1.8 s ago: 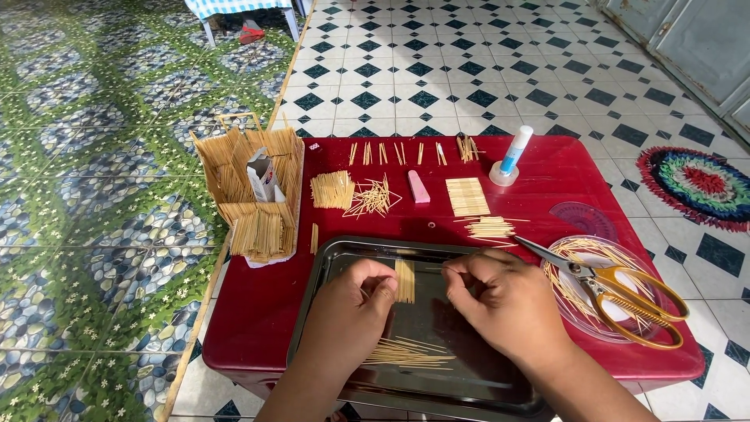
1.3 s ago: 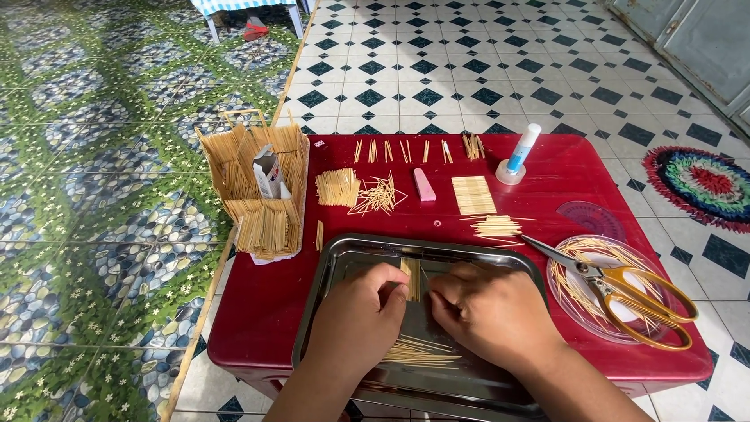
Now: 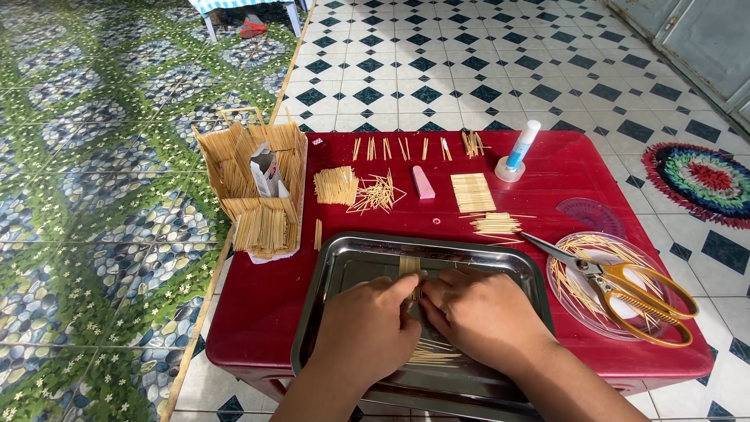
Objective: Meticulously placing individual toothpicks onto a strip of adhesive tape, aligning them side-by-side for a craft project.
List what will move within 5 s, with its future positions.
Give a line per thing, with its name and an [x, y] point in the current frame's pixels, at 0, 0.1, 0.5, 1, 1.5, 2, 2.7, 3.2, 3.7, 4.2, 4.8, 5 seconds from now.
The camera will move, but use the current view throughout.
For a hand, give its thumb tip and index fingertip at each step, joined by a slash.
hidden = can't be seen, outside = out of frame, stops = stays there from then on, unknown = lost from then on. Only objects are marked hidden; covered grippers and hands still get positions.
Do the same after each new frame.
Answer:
left hand: [406, 317]/[418, 278] [405, 317]/[419, 280] [407, 314]/[419, 276] [404, 312]/[418, 277] [399, 313]/[419, 278] [409, 326]/[423, 295] [407, 328]/[419, 295] [414, 329]/[404, 336] [406, 328]/[405, 337] [406, 329]/[401, 343] [404, 330]/[408, 341] [406, 330]/[401, 342]
right hand: [425, 298]/[439, 300] [425, 296]/[439, 299] [425, 300]/[439, 305] [423, 298]/[436, 300] [443, 284]/[417, 265] [439, 285]/[423, 275] [434, 289]/[418, 275] [438, 296]/[426, 286] [438, 306]/[430, 302] [439, 291]/[424, 277] [438, 293]/[425, 292] [435, 297]/[428, 292]

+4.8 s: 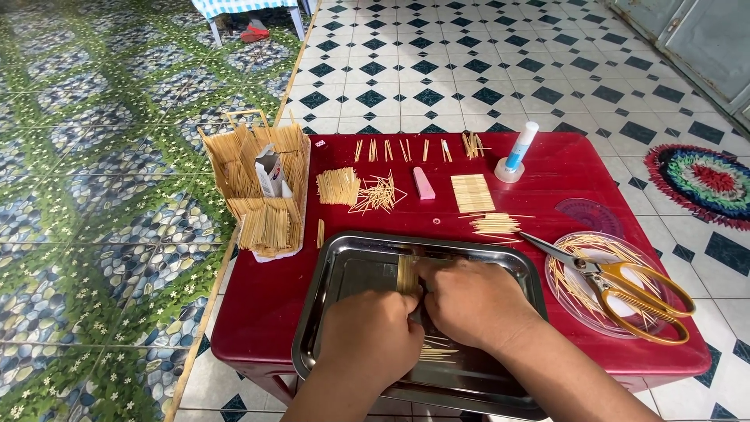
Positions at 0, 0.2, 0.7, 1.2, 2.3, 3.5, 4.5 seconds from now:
left hand: [404, 326]/[408, 337] [406, 326]/[400, 338] [407, 318]/[402, 334] [407, 324]/[406, 337] [407, 325]/[415, 322] [403, 328]/[403, 338] [389, 310]/[396, 316]
right hand: [436, 290]/[425, 289] [434, 294]/[428, 289] [434, 302]/[431, 304] [434, 305]/[429, 302] [432, 289]/[418, 269] [439, 312]/[429, 301] [438, 321]/[421, 301]

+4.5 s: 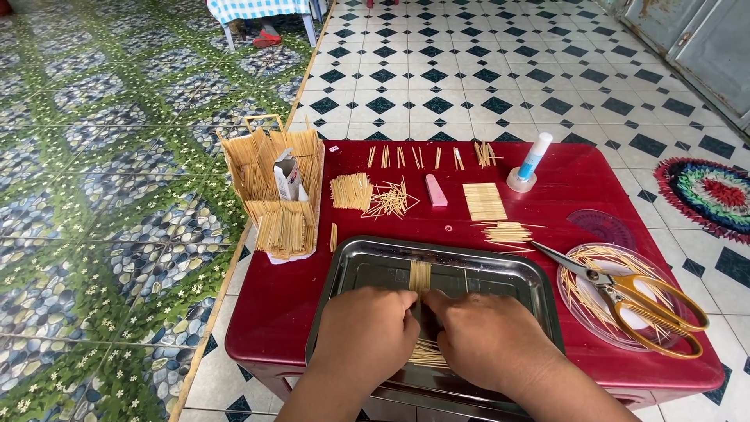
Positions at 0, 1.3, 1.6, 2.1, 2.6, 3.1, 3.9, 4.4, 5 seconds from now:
left hand: [401, 316]/[408, 323] [416, 323]/[413, 328] [422, 362]/[415, 340] [399, 343]/[399, 361] [411, 335]/[408, 351] [409, 333]/[409, 347] [443, 298]/[451, 302] [445, 300]/[448, 302] [404, 322]/[429, 306]
right hand: [450, 328]/[433, 308] [471, 324]/[448, 285] [477, 319]/[456, 295] [479, 318]/[457, 294] [472, 328]/[448, 310] [465, 345]/[434, 349] [436, 344]/[442, 276] [436, 354]/[441, 276] [445, 335]/[452, 267]

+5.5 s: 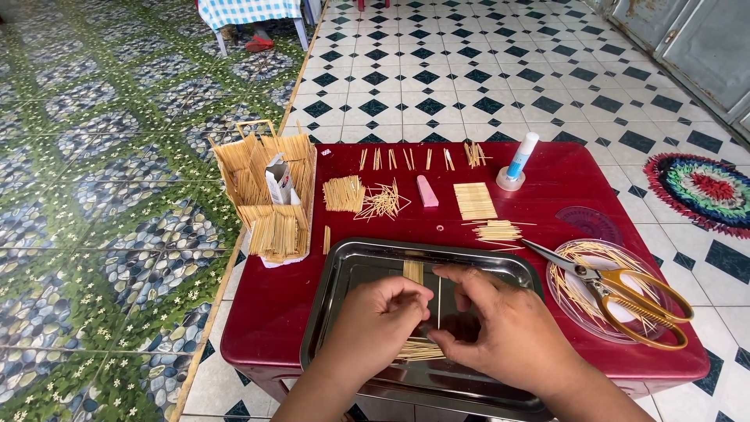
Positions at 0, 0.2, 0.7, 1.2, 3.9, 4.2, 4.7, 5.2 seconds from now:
thin wooden toothpick: [439, 302] [437, 304] [425, 297] [419, 296] [398, 272] [426, 291] [437, 300] [444, 269]
left hand: [420, 300]/[436, 300] [441, 309]/[443, 317] [429, 298]/[430, 309] [422, 298]/[423, 309] [404, 284]/[408, 288] [420, 307]/[433, 307] [433, 307]/[439, 310] [412, 298]/[417, 287]
right hand: [435, 337]/[438, 274] [435, 341]/[436, 275] [457, 321]/[445, 313] [449, 334]/[428, 309] [458, 382]/[443, 397] [467, 302]/[456, 281] [452, 301]/[451, 304] [460, 271]/[458, 270]

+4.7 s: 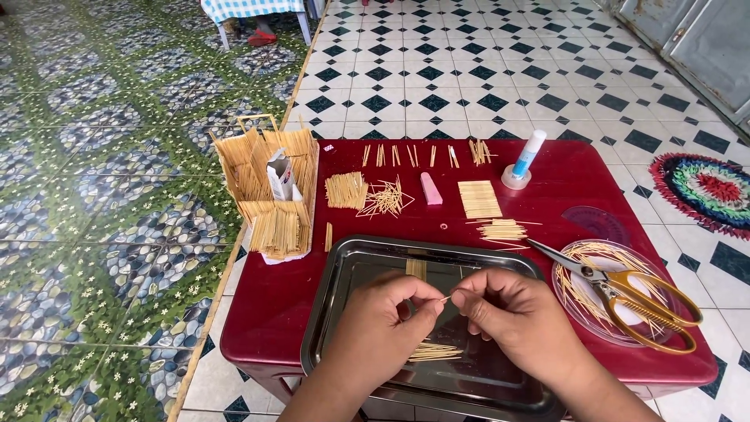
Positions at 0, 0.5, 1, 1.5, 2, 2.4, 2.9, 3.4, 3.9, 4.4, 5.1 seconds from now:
thin wooden toothpick: [441, 299] [448, 267] [431, 273] hidden hidden hidden hidden [446, 262] [433, 266] [434, 279] [425, 279]
left hand: [437, 306]/[443, 309] [415, 296]/[420, 285] [422, 307]/[428, 277] [417, 311]/[430, 281] [417, 311]/[428, 281] [415, 313]/[428, 282] [413, 316]/[429, 281] [415, 307]/[426, 273] [431, 277]/[434, 274] [429, 297]/[432, 296] [430, 284]/[432, 292]
right hand: [457, 300]/[455, 303] [465, 270]/[463, 268] [439, 283]/[442, 287] [432, 297]/[441, 292] [429, 299]/[439, 295] [429, 300]/[440, 296] [429, 301]/[438, 294] [459, 265]/[463, 272] [459, 273]/[453, 272] [453, 284]/[441, 270] [454, 287]/[445, 286]

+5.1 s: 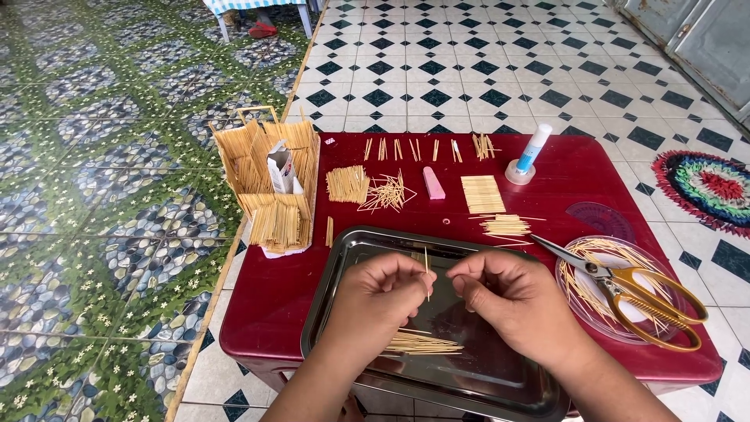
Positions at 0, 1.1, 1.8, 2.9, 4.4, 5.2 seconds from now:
thin wooden toothpick: [427, 274] [431, 275] [450, 268] [433, 273] hidden hidden
left hand: [432, 279]/[434, 287] [440, 287]/[433, 292] [431, 292]/[421, 277] [421, 306]/[431, 277] [420, 313]/[429, 276] [419, 326]/[422, 319]
right hand: [457, 282]/[447, 281] [453, 284]/[443, 280] [460, 271]/[459, 276] [436, 291]/[447, 297] [453, 286]/[441, 270] [449, 293]/[429, 265]

